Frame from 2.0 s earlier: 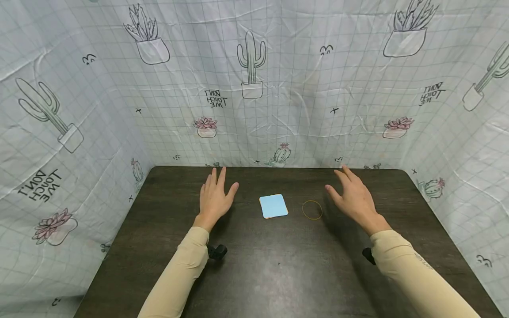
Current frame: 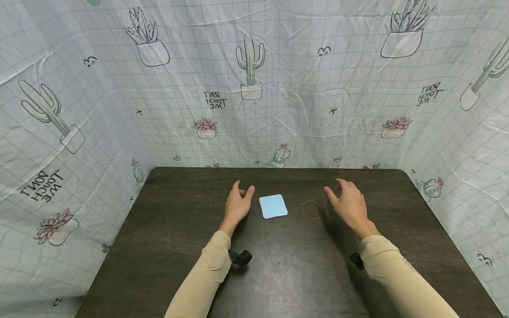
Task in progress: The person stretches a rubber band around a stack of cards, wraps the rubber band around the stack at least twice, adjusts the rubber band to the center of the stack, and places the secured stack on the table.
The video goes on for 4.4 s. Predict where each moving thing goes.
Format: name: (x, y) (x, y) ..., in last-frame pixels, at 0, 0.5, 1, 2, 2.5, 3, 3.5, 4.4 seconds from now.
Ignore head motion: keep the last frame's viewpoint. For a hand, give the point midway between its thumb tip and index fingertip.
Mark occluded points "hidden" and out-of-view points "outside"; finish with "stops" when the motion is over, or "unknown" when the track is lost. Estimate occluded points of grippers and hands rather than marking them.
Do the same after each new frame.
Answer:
left hand: (254, 182) (261, 185) (264, 186) (271, 192) (275, 196) (277, 197) (277, 201) (276, 202)
right hand: (339, 183) (336, 188) (334, 189) (327, 201) (327, 204) stops

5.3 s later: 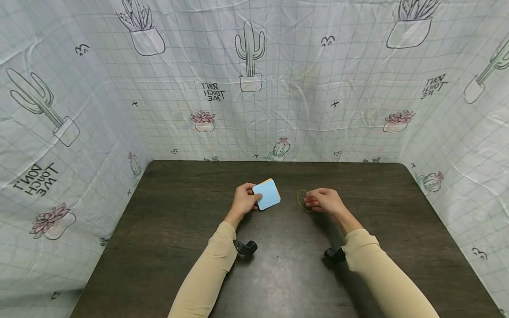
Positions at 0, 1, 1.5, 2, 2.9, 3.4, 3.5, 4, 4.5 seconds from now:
light blue card stack: (266, 194) (264, 190) (266, 189) (267, 190) (270, 188) (274, 190) (275, 190) stops
yellow rubber band: (305, 201) (302, 194) (299, 189) (301, 189) (296, 186) (294, 186) (293, 185) (290, 187) (290, 189)
right hand: (315, 194) (309, 190) (310, 184) (305, 178) (300, 176) (299, 175) (299, 175) (295, 178) (295, 181)

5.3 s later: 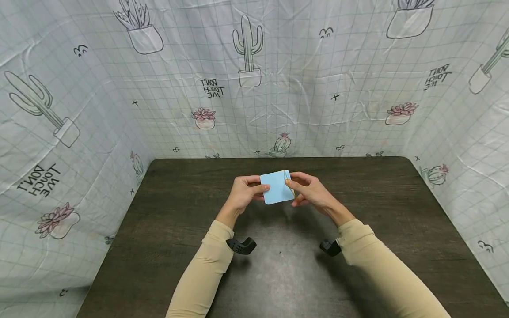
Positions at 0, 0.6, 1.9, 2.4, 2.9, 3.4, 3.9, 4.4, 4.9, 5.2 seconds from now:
light blue card stack: (278, 187) (278, 186) (269, 177) (268, 176) (269, 174) (269, 174) (266, 169) (263, 166) (263, 168) (265, 174)
yellow rubber band: (289, 185) (290, 184) (279, 178) (280, 185) (280, 185) (278, 183) (277, 177) stops
left hand: (278, 184) (278, 182) (270, 176) (269, 175) (270, 174) (269, 174) (268, 170) (264, 167) (264, 169) (266, 174)
right hand: (294, 179) (297, 180) (292, 201) (289, 221) (283, 221) (280, 211) (293, 185) (293, 181) stops

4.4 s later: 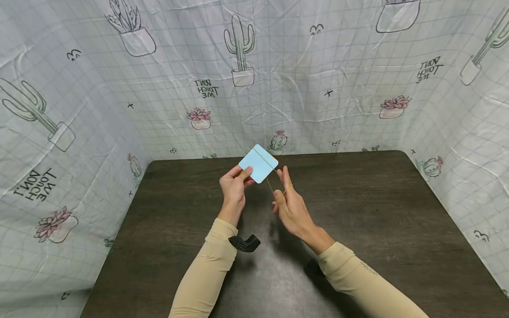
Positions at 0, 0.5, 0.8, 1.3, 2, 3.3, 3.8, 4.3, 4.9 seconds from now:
light blue card stack: (258, 164) (258, 166) (260, 171) (266, 177) (271, 184) (277, 192) (272, 184) (266, 177) (272, 181)
yellow rubber band: (270, 174) (269, 174) (271, 176) (276, 178) (281, 183) (286, 192) (280, 182) (274, 174) (280, 180)
left hand: (260, 165) (259, 167) (262, 172) (266, 176) (271, 181) (277, 186) (272, 180) stops
right hand: (288, 178) (289, 178) (290, 175) (289, 176) (287, 177) (291, 183) (294, 174) (296, 180) (292, 162)

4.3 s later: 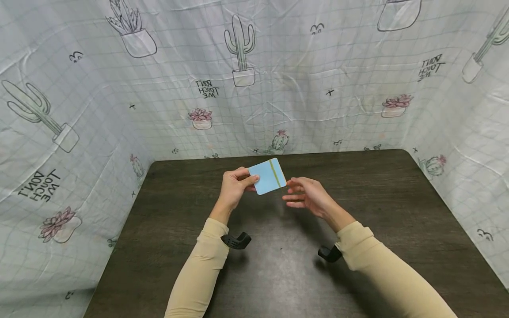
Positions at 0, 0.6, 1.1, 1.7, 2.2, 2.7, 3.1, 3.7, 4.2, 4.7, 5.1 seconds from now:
light blue card stack: (267, 177) (273, 182) (274, 184) (278, 191) (277, 188) (277, 186) (264, 175) (267, 177) stops
yellow rubber band: (275, 174) (281, 180) (282, 182) (284, 191) (282, 188) (282, 187) (269, 175) (269, 176) stops
left hand: (269, 177) (272, 178) (274, 180) (278, 185) (277, 184) (276, 181) (265, 174) (266, 175) (272, 175) stops
right hand: (298, 180) (293, 162) (290, 167) (283, 175) (286, 173) (282, 174) (288, 189) (282, 193) (282, 194) (283, 196) (282, 191)

